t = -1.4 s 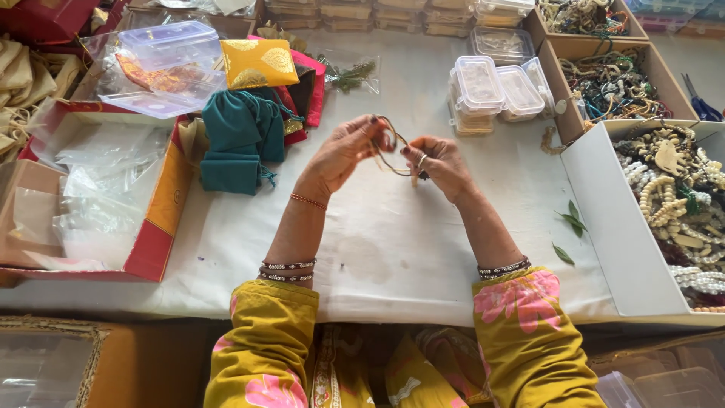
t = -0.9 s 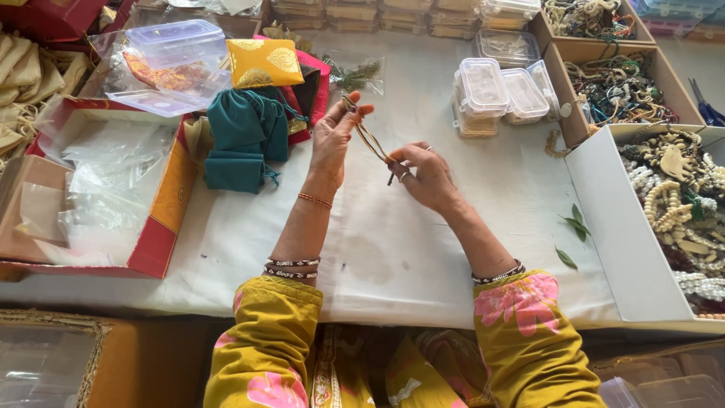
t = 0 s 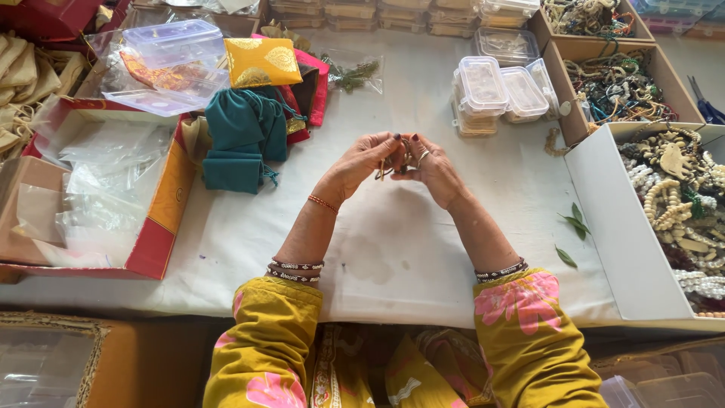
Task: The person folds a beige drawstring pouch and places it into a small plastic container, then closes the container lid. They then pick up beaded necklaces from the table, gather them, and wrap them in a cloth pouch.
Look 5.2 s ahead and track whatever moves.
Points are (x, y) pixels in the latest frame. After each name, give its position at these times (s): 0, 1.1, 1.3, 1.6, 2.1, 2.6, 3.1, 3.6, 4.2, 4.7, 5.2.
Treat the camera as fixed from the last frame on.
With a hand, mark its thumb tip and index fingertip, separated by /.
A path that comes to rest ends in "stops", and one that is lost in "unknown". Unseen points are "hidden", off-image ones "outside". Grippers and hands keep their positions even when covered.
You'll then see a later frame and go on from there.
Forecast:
beaded necklace: (395, 159) (386, 167) (388, 165) (405, 156) (395, 155) (403, 156) (389, 153) (397, 159) (406, 148) (406, 149) (403, 154)
left hand: (398, 137)/(399, 157) (395, 145)/(392, 161) (395, 144)/(392, 159) (402, 154)/(401, 160) (393, 150)/(396, 155) (408, 162)/(404, 160) (385, 149)/(383, 156) (394, 157)/(392, 158) (397, 143)/(399, 144) (390, 150)/(383, 133) (141, 77)/(144, 76)
right hand: (411, 140)/(395, 143) (395, 158)/(391, 159) (395, 161)/(393, 163) (418, 142)/(418, 141) (419, 153)/(421, 140) (414, 158)/(409, 147) (415, 156)/(411, 140) (410, 157)/(406, 154) (417, 137)/(412, 142) stops

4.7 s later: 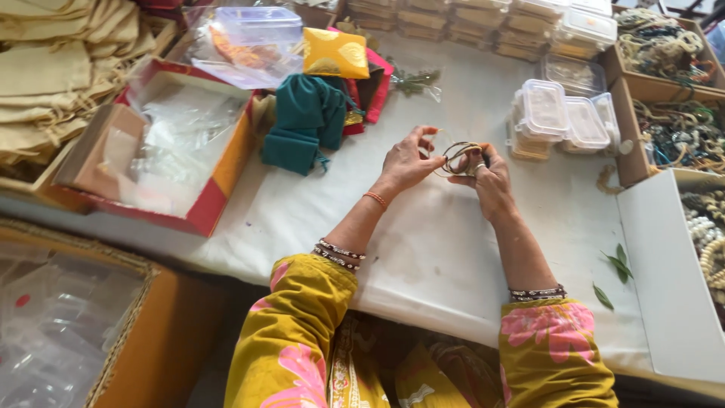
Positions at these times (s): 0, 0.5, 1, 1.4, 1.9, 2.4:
beige drawstring pouch: (43, 68) (43, 68) (23, 71) (23, 71) (28, 1) (432, 137)
left hand: (444, 157)/(440, 140) (234, 54)/(237, 53) (99, 79)/(78, 81) (91, 82)/(78, 84) (13, 11)/(21, 24) (439, 141)/(438, 139)

